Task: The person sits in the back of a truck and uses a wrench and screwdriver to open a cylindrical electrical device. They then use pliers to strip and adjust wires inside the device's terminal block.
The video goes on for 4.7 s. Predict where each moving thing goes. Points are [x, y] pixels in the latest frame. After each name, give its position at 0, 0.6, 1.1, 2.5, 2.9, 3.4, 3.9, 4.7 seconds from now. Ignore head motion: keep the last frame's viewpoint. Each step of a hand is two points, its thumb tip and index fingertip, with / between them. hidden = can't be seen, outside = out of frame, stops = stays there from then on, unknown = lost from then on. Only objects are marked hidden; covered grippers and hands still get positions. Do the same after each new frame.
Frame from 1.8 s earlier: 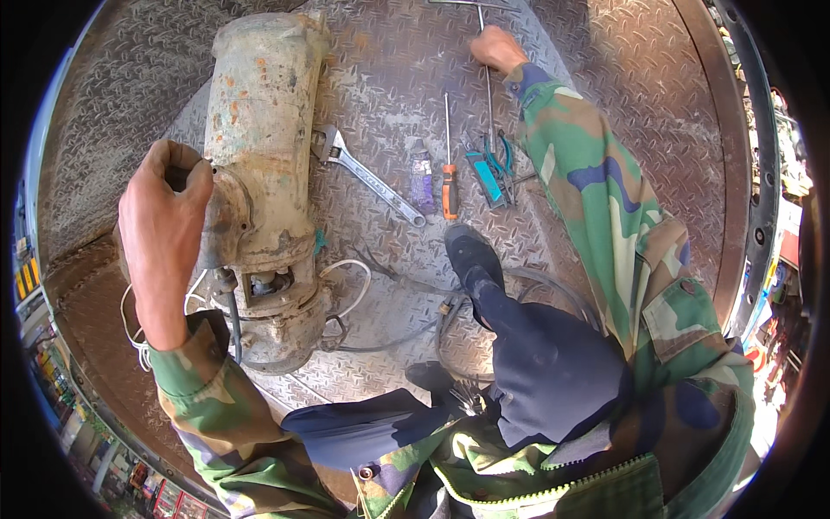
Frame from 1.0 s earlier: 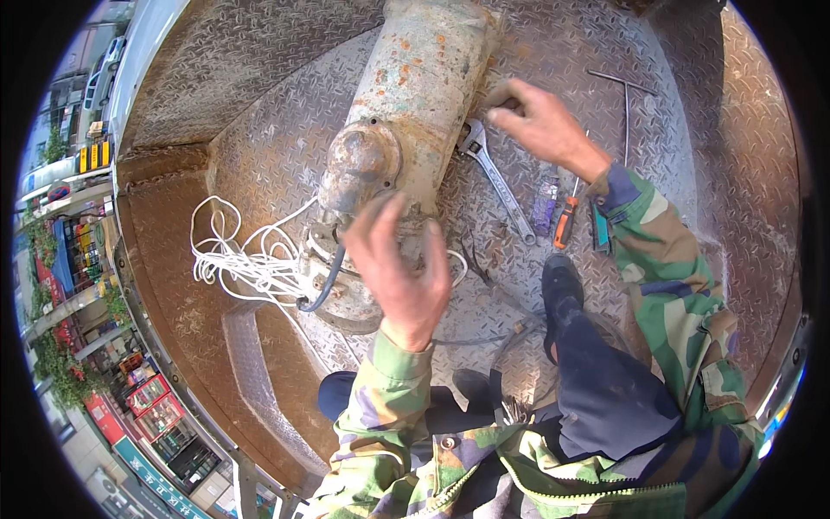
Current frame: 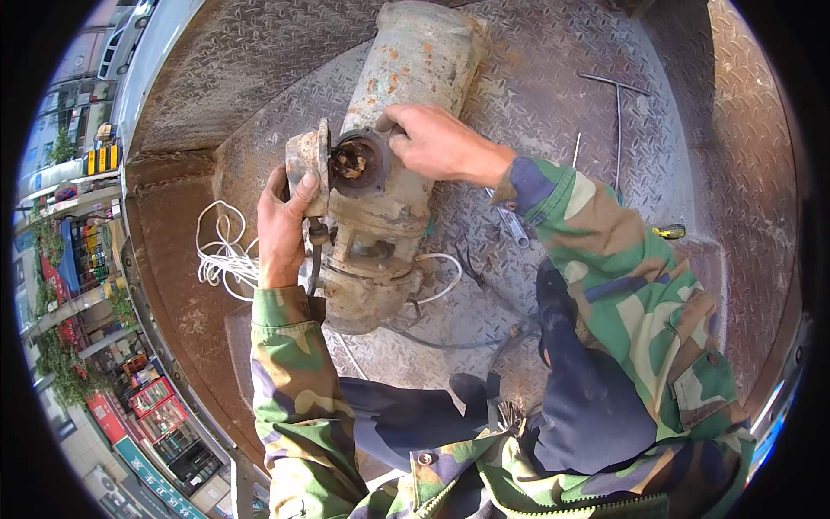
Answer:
bundle of taped yellow and black wires: [348, 162] [348, 162] [338, 163] [323, 169] stops
left hand: [310, 172]/[300, 159] [281, 184]/[301, 170] [283, 183]/[305, 170] [324, 248]/[301, 230] [324, 280]/[304, 261] [318, 301]/[299, 283] stops
right hand: [398, 142]/[387, 129] [394, 138]/[385, 125] [366, 153]/[368, 144] [408, 126]/[390, 115] [417, 70]/[396, 46] [413, 41]/[406, 25] [418, 38]/[410, 16] [425, 35]/[411, 21]

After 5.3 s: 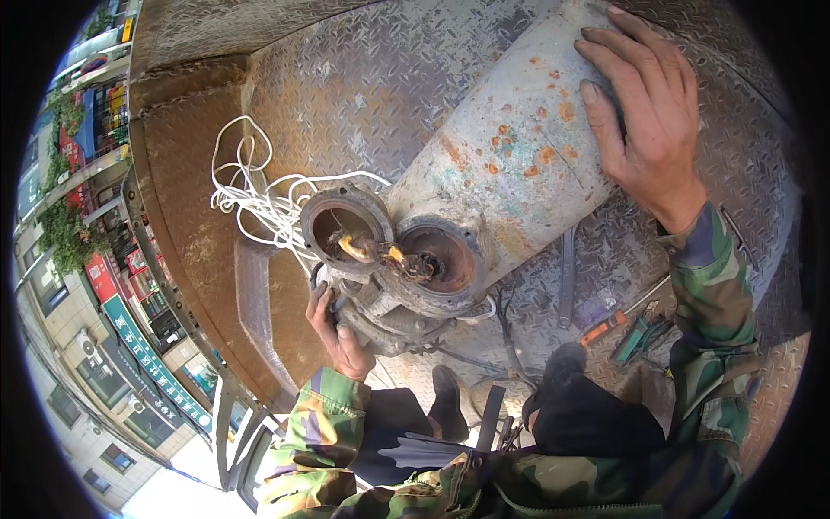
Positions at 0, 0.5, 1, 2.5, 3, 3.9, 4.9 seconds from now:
domed metal terminal cover: [346, 230] [346, 230] [367, 201] [369, 202] [356, 248] [349, 241] [340, 243]
bundle of taped yellow and black wires: [385, 253] [385, 253] [393, 239] [391, 232] [402, 269] [394, 266] [386, 278]
left hand: [343, 328]/[327, 290] [342, 311]/[321, 288] [362, 239]/[324, 198] [384, 241]/[331, 192] [382, 266]/[312, 252] [390, 271]/[390, 268] [381, 276]/[372, 273]
right hand: [594, 87]/[591, 43] [570, 132]/[568, 94] [435, 227]/[446, 204] [444, 239]/[465, 222] [436, 288]/[466, 267] [432, 279]/[450, 260] [432, 266]/[443, 283]

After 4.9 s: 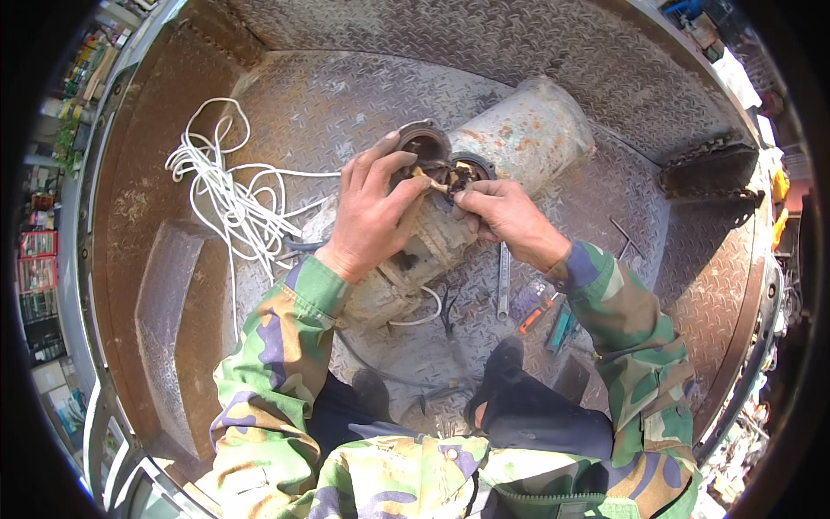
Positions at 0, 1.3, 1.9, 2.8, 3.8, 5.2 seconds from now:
teal-handled needle-nose pliers: [578, 329] [578, 329] [578, 329] [578, 329] [572, 344] [458, 269]
left hand: [416, 199]/[425, 183] [422, 188]/[408, 177] [415, 184]/[405, 180] [433, 196]/[441, 184] [437, 202]/[439, 187] [434, 202]/[435, 188]
right hand: [459, 194]/[458, 215] [442, 205]/[442, 214] [446, 193]/[441, 216] [545, 191]/[543, 204] [580, 345]/[581, 323] [466, 279]/[434, 288]

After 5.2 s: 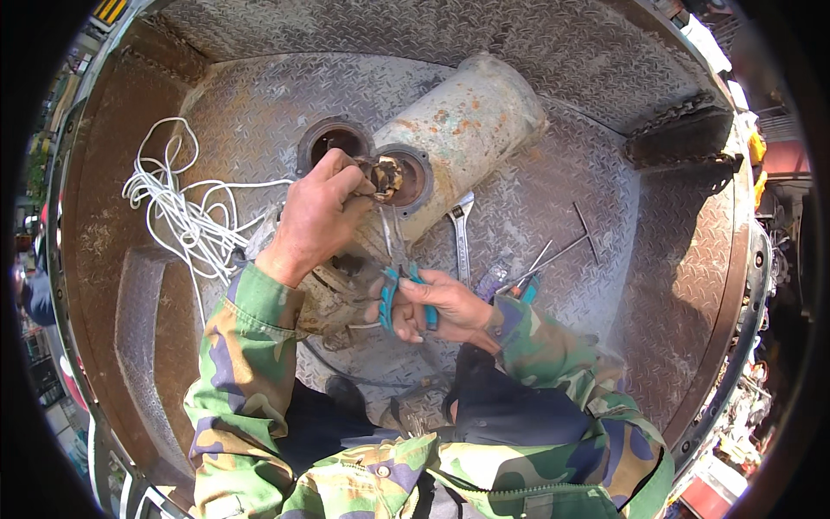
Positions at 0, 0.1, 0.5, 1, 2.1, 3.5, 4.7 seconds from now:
teal-handled needle-nose pliers: [401, 270] [394, 270] [382, 262] [381, 258] [384, 214] [387, 260] [389, 213]
left hand: [367, 202]/[365, 188] [367, 201]/[366, 188] [363, 202]/[361, 189] [360, 205]/[357, 194] [379, 201]/[381, 191] [364, 201]/[366, 198] [381, 202]/[374, 192]
right hand: [409, 280]/[378, 291] [399, 272]/[364, 284] [393, 258]/[353, 276] [398, 258]/[359, 279] [470, 201]/[474, 196] [390, 268]/[357, 283] [461, 189]/[465, 185]

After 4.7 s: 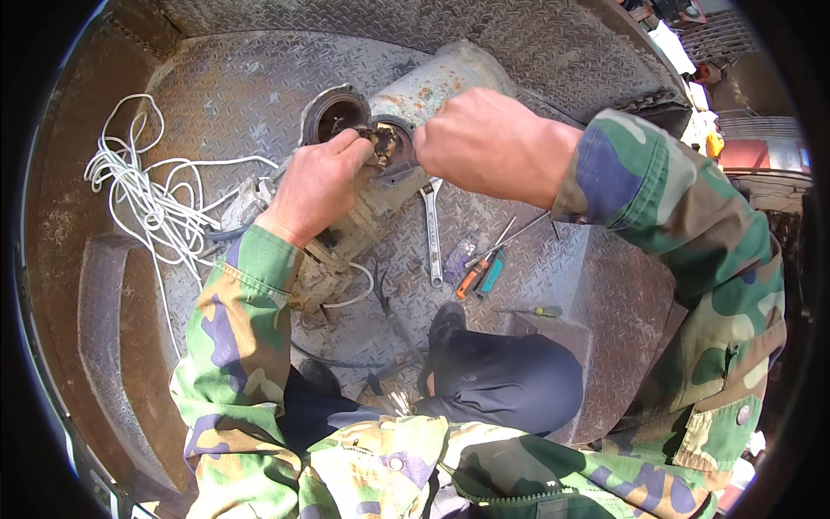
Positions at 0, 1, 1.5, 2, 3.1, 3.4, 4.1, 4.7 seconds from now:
teal-handled needle-nose pliers: [405, 171] [384, 225] [387, 222] [416, 178] [383, 232] [380, 230] [378, 227] [403, 176]
left hand: [373, 171]/[368, 161] [358, 172]/[359, 165] stops
right hand: [455, 160]/[457, 157] [389, 230]/[355, 249] [385, 233]/[360, 243] [449, 183]/[447, 174] [388, 244]/[353, 255] [383, 237]/[348, 252] [380, 229]/[344, 244] [456, 175]/[457, 169]

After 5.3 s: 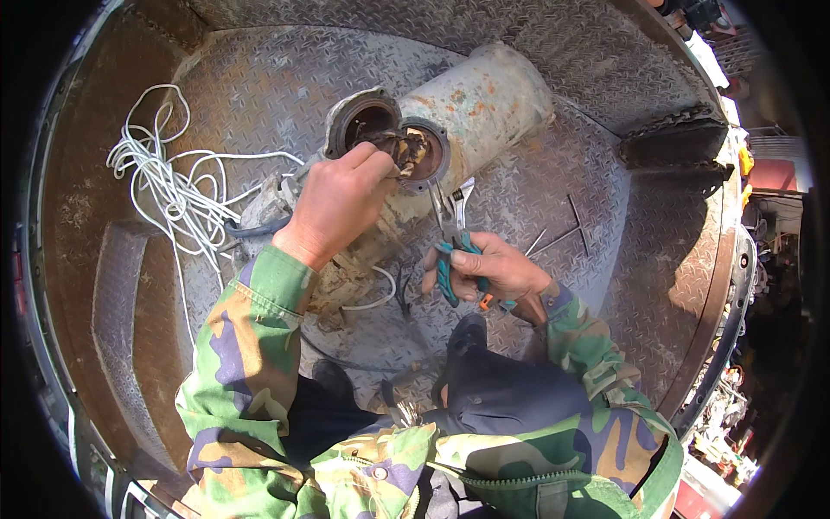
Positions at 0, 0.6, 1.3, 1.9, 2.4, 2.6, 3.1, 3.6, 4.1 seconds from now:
teal-handled needle-nose pliers: [454, 244] [401, 238] [398, 236] [428, 181] [461, 241] [419, 253] [399, 236] stops
left hand: [391, 184]/[384, 176] [382, 178]/[382, 174] [385, 178]/[387, 173] [391, 184]/[392, 176] [393, 181]/[393, 175] [389, 181]/[388, 176] [375, 179]/[386, 173] [380, 178]/[389, 173] [383, 179]/[387, 175]
right hand: [452, 253]/[427, 261] [405, 247]/[371, 263] [401, 238]/[365, 257] [478, 186]/[480, 177] [459, 249]/[437, 254] [420, 266]/[390, 268] [399, 248]/[374, 262] [394, 246]/[368, 252] [398, 243]/[366, 251]

